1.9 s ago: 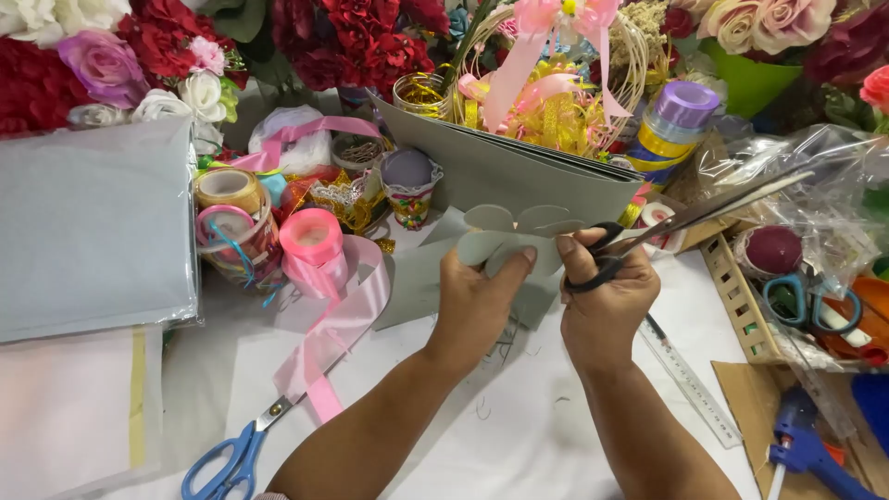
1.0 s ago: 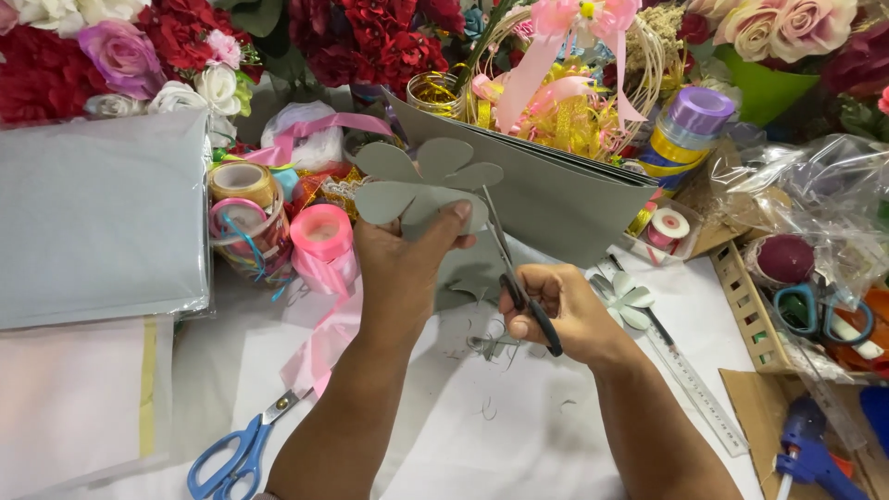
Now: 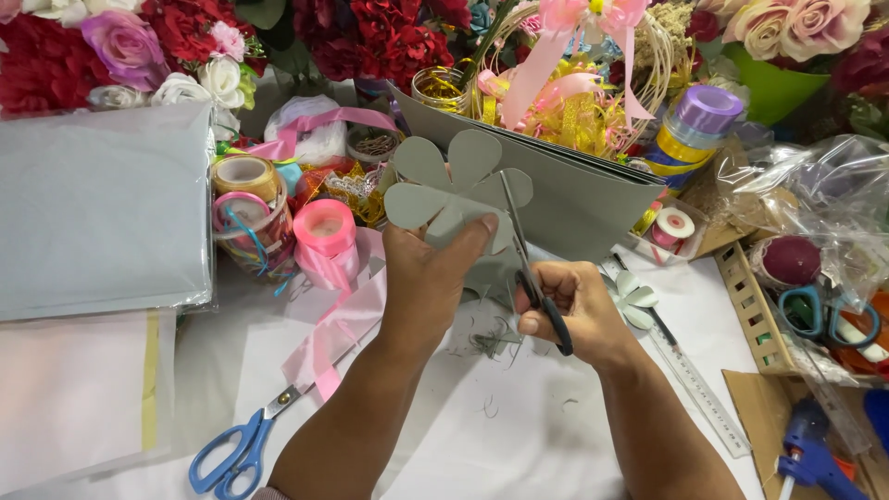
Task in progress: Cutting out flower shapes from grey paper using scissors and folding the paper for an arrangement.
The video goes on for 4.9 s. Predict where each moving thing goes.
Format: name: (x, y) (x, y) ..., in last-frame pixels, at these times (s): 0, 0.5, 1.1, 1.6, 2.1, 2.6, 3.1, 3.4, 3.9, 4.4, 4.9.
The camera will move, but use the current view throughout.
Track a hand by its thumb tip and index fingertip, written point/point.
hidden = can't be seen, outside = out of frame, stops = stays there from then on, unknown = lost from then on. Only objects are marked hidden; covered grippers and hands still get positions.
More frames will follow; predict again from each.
grey paper flower cutout: (458, 192) (456, 192) (466, 193) (465, 195) (468, 192) (475, 199) (476, 201) (489, 210) (487, 209) (487, 210) (495, 214)
left hand: (489, 228)/(475, 195) (488, 225)/(468, 179) (492, 227)/(469, 183) (490, 231)/(464, 172) (488, 222)/(460, 166) (488, 235)/(447, 153) (484, 241)/(447, 158) (493, 246)/(461, 163) (495, 244)/(462, 162) (496, 241)/(462, 159) (498, 235)/(457, 154)
right hand: (509, 323)/(515, 310) (510, 327)/(523, 318) (508, 330)/(521, 319) (509, 331)/(529, 323) (511, 328)/(528, 321) (512, 329)/(526, 321) (513, 328)/(532, 322) (513, 332)/(525, 320) (518, 330)/(531, 323) (514, 328)/(530, 322) (511, 334)/(520, 317)

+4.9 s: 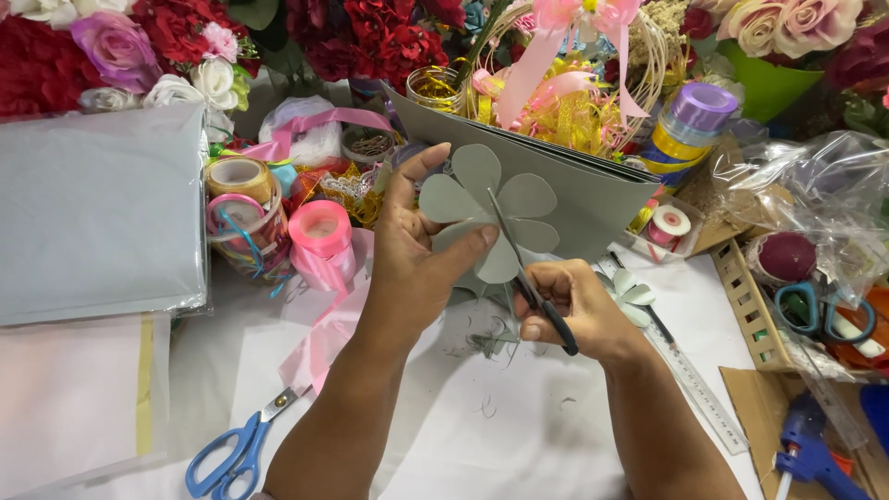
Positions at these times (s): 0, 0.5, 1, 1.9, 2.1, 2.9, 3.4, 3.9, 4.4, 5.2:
grey paper flower cutout: (489, 214) (485, 213) (485, 215) (487, 216) (496, 221) (501, 217) (453, 192) (529, 228) (542, 235) (531, 232)
black-handled scissors: (524, 278) (524, 274) (524, 274) (524, 275) (526, 277) (531, 273) (579, 236) (648, 222) (656, 226) (665, 217)
left hand: (492, 234)/(450, 154) (488, 231)/(447, 155) (490, 232)/(446, 153) (489, 235)/(449, 154) (498, 239)/(459, 158) (500, 233)/(456, 154) (462, 211)/(442, 185) (541, 246)/(531, 224) (543, 249)/(540, 240) (535, 249)/(535, 235)
right hand: (507, 333)/(516, 317) (512, 326)/(524, 318) (510, 325)/(526, 319) (512, 327)/(529, 318) (506, 329)/(514, 312) (517, 332)/(517, 316) (582, 300)/(534, 279) (555, 259)/(570, 254) (558, 250)/(576, 247) (574, 243)/(588, 237)

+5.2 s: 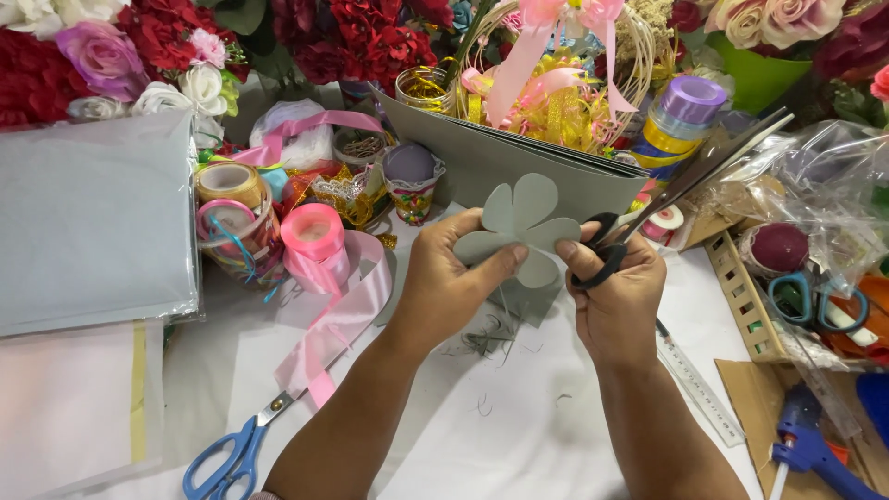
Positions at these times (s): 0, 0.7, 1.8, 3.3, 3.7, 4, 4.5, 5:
grey paper flower cutout: (518, 231) (524, 229) (536, 236) (513, 258) (479, 238) (448, 221) (449, 215) (457, 217)
black-handled scissors: (650, 212) (600, 251) (627, 222) (508, 284) (457, 242) (431, 243) (432, 234) (440, 236)
teal and black scissors: (815, 312) (815, 312) (815, 312) (815, 312) (815, 312) (813, 307) (807, 331) (801, 359)
clear plastic wrap: (802, 189) (802, 189) (802, 189) (802, 189) (802, 189) (802, 189) (802, 189) (778, 264)
left hand: (521, 248)/(521, 233) (524, 238)/(524, 226) (530, 252)/(524, 202) (529, 265)/(522, 260) (481, 236)/(482, 216) (443, 222)/(445, 205) (445, 217)/(445, 192) (460, 216)/(455, 193)
right hand: (561, 240)/(576, 234) (535, 258)/(557, 247) (543, 250)/(560, 244) (499, 321)/(499, 316) (634, 255)/(635, 247) (822, 344)/(798, 305) unknown

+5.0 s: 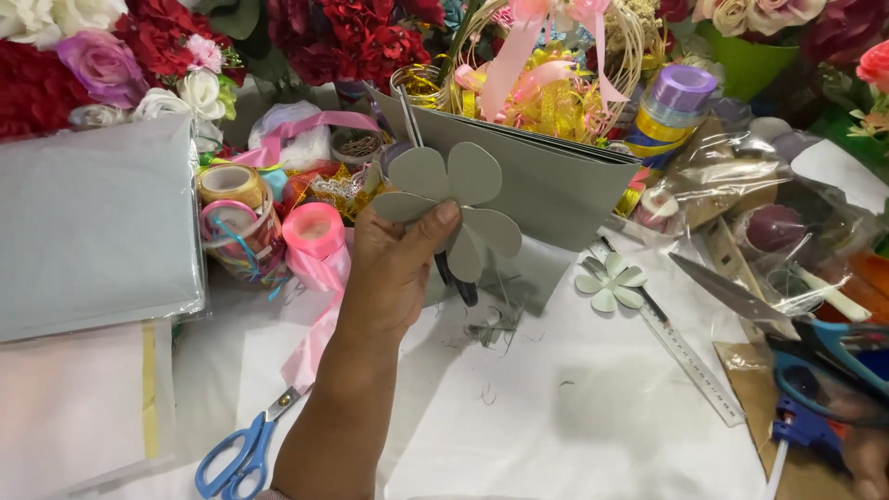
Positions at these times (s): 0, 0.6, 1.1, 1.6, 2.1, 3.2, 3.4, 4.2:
grey paper flower cutout: (451, 207) (475, 196) (486, 200) (473, 192) (484, 198) (492, 204) (483, 199) (520, 207)
black-handled scissors: (436, 226) (475, 242) (491, 244) (486, 237) (492, 240) (572, 192) (585, 190) (638, 198)
teal and black scissors: (795, 336) (331, 393) (238, 390) (224, 386) stops
clear plastic wrap: (767, 243) (738, 244) stops
left hand: (454, 206)/(449, 185) (480, 195)/(473, 200) (485, 198)/(465, 202) (473, 191)/(470, 188) (491, 197)/(496, 196) (499, 209)/(513, 205) (486, 200)/(490, 197) (508, 225)/(472, 177)
right hand: (869, 376)/(839, 373) (389, 428)/(360, 424) (226, 481)/(234, 495) (247, 456)/(227, 435) (507, 258)/(500, 269) (515, 237)/(531, 230) (532, 231)/(550, 227) (549, 226)/(573, 226)

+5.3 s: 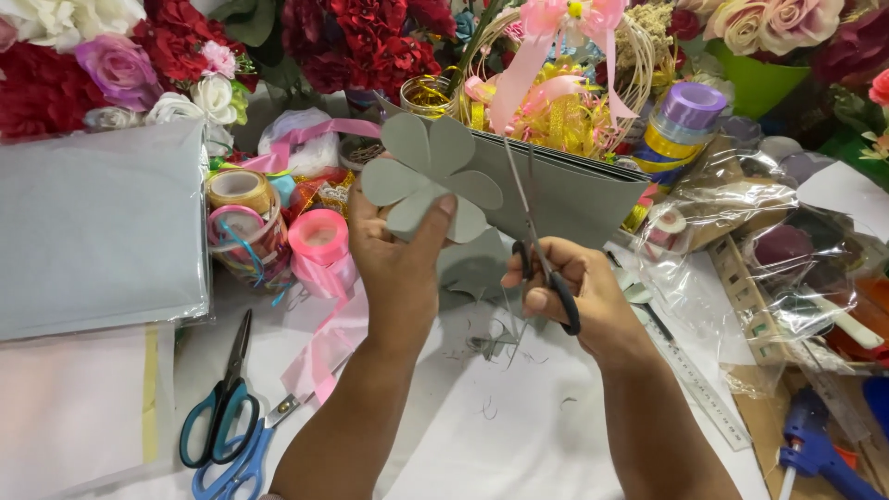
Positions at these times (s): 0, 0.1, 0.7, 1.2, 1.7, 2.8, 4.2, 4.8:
grey paper flower cutout: (432, 181) (412, 172) (429, 181) (432, 184) (437, 184) (436, 179) (436, 184) (437, 192)
black-handled scissors: (535, 250) (519, 255) (505, 267) (503, 265) (506, 264) (508, 271) stops
left hand: (444, 198)/(395, 160) (426, 191)/(369, 153) (436, 198)/(385, 163) (443, 201)/(386, 167) (447, 203)/(389, 167) (444, 197)/(386, 160) (444, 201)/(393, 166) (444, 208)/(389, 178)
right hand: (522, 298)/(512, 267) (514, 313)/(498, 280) (489, 320)/(488, 296) (481, 315)/(486, 297) (486, 315)/(492, 301) (490, 319)/(504, 306) (489, 327)/(491, 299) (482, 318)/(485, 297)

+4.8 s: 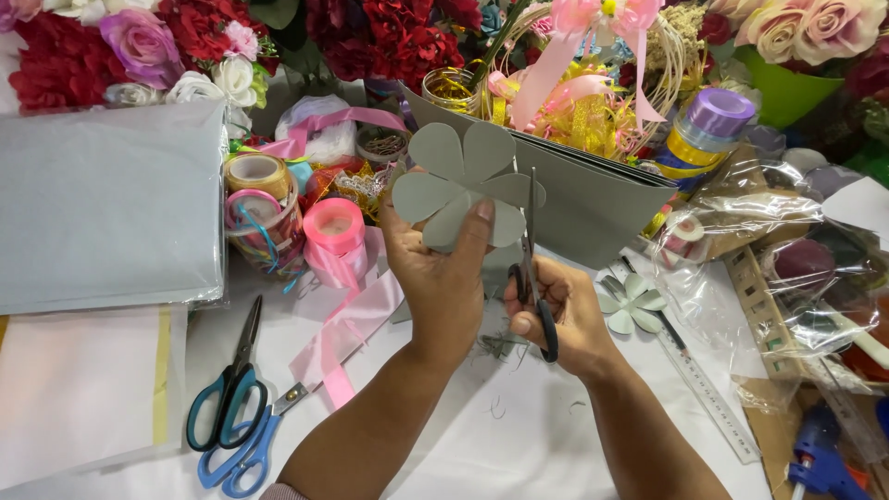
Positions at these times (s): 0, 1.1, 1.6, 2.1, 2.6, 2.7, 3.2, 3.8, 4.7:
grey paper flower cutout: (467, 187) (466, 176) (471, 180) (470, 180) (470, 182) (470, 183) (480, 190) (480, 192) (489, 197)
left hand: (473, 204)/(418, 170) (473, 200)/(422, 160) (481, 203)/(427, 151) (480, 205)/(427, 148) (477, 207)/(426, 147) (480, 210)/(430, 149) (487, 218)/(438, 152) (489, 221)/(442, 152) (488, 221)/(442, 146)
right hand: (503, 318)/(505, 296) (507, 324)/(520, 309) (507, 325)/(517, 311) (509, 325)/(523, 311) (510, 328)/(526, 317) (511, 330)/(524, 316) (513, 332)/(528, 318) (513, 335)/(528, 321) (513, 329)/(522, 314)

